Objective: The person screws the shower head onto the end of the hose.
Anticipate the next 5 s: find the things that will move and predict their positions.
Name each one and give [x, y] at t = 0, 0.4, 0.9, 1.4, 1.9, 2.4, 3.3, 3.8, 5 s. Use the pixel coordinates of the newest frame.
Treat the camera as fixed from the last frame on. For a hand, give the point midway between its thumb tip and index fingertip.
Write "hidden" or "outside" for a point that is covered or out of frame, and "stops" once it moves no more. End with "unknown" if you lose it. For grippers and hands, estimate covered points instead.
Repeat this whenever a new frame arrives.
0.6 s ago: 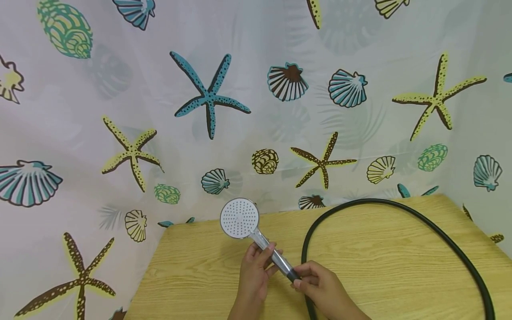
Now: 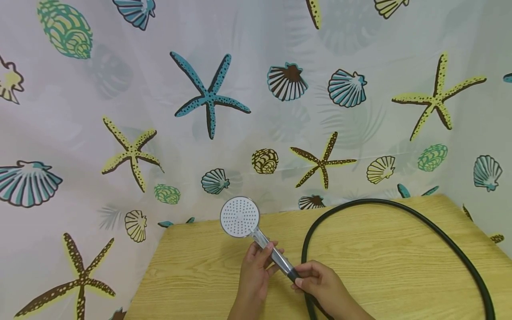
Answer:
right hand: [277, 263] [278, 263] [276, 262] [274, 267] [274, 268] [274, 270] [275, 272] stops

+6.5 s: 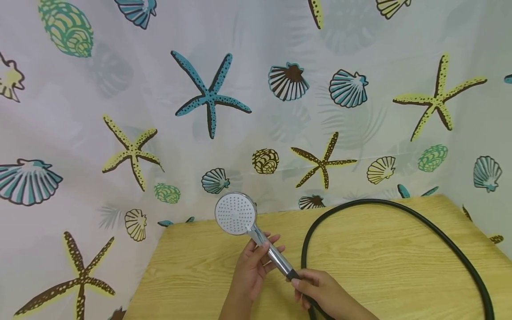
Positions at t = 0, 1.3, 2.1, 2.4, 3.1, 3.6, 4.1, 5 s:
chrome shower head: [253, 230] [242, 231] [241, 235] [241, 237] [244, 243] [245, 244] [249, 250] [250, 252]
left hand: [255, 230] [246, 227] [245, 228] [245, 231] [244, 234] [244, 237] [245, 243] [245, 246]
right hand: [274, 269] [284, 273] [283, 272] [285, 269] [286, 271] [287, 274] stops

